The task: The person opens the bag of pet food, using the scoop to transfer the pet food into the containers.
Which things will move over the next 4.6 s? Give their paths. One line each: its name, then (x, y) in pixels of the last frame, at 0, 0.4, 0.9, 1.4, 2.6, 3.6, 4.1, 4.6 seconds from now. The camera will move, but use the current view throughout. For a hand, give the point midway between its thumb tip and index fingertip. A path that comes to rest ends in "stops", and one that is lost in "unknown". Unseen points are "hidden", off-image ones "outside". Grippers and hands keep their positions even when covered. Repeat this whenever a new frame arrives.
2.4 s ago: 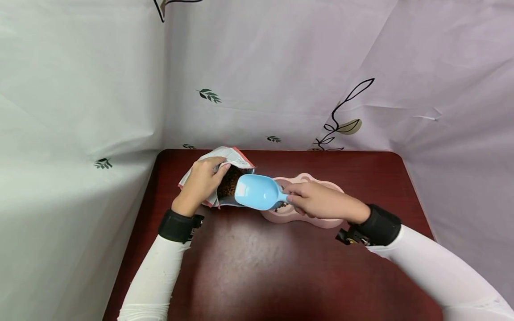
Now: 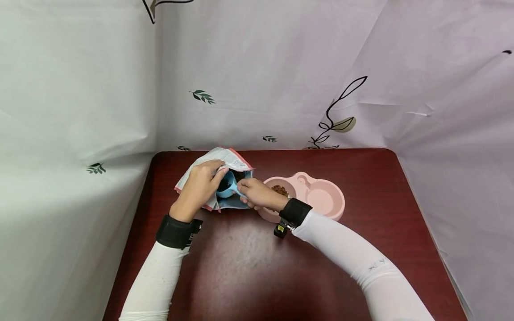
light blue plastic scoop: (228, 185) (232, 187) (240, 189) (251, 191) (301, 183) (336, 200) (341, 204) (340, 204)
right hand: (237, 191) (248, 197) (258, 199) (275, 200) (327, 192) (362, 213) stops

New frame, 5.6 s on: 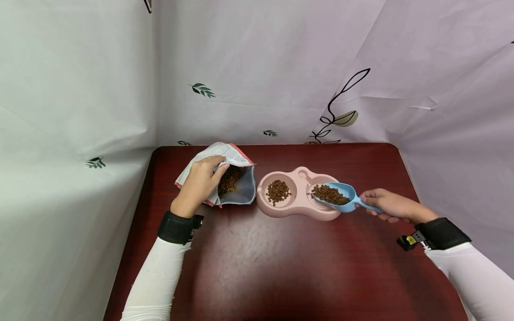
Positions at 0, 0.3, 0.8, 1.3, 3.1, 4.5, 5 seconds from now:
light blue plastic scoop: (341, 197) (340, 197) (341, 196) (346, 196) (343, 186) (364, 190) (367, 197)
right hand: (365, 205) (364, 204) (366, 203) (372, 202) (368, 201) (366, 214) (364, 219)

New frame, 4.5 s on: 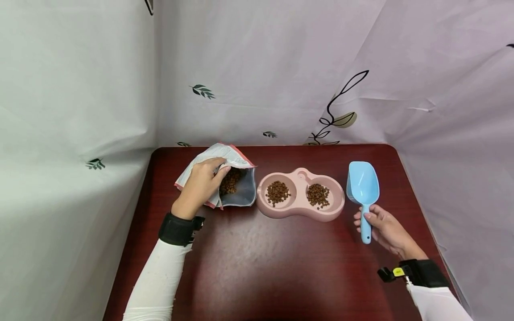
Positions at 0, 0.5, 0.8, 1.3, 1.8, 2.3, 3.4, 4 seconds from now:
light blue plastic scoop: (364, 190) (367, 197) (366, 202) (362, 210) (361, 213) (362, 216) stops
right hand: (365, 215) (364, 220) (361, 222) (355, 226) (348, 225) (343, 230) (346, 229) (322, 191)

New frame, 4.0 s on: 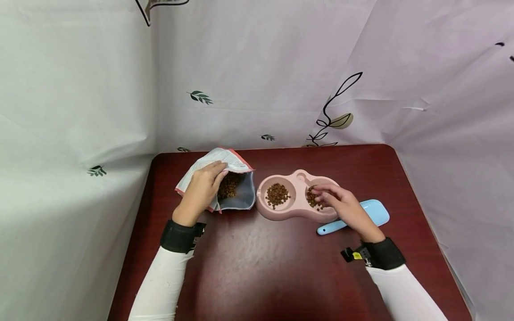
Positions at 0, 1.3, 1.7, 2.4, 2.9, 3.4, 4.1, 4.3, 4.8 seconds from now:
red and white pet food bag: (222, 182) (223, 189) (221, 190) (220, 188) (221, 193) stops
left hand: (227, 168) (208, 171) (203, 205) (195, 202) (187, 199) (181, 198) (175, 191) (180, 187) (180, 186)
right hand: (320, 191) (242, 177) (243, 177) (245, 176) (247, 176) (244, 178) (242, 179) stops

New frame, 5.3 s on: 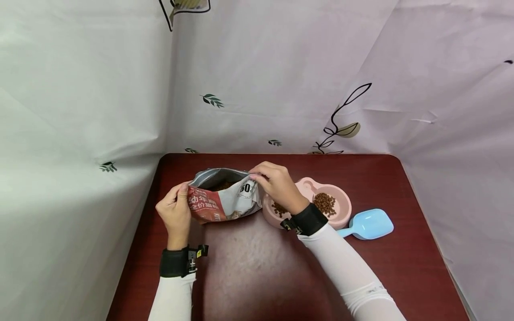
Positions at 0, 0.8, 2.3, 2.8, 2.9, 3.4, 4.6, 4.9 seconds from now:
right hand: (249, 176) (251, 173) (237, 175) (235, 173) (231, 174) (233, 175) (226, 174) (228, 175)

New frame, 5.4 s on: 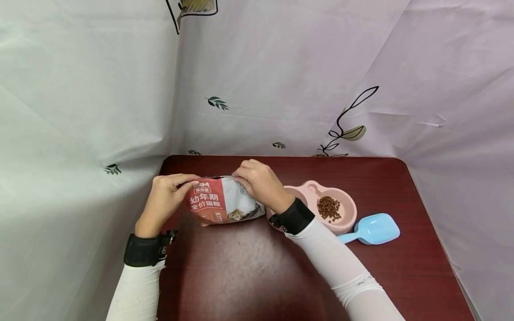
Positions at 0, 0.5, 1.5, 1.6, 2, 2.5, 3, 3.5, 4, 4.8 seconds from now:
right hand: (233, 178) (223, 177) (232, 178) (234, 178) (240, 181) (231, 176) (224, 174) (224, 180) (225, 181) (218, 184)

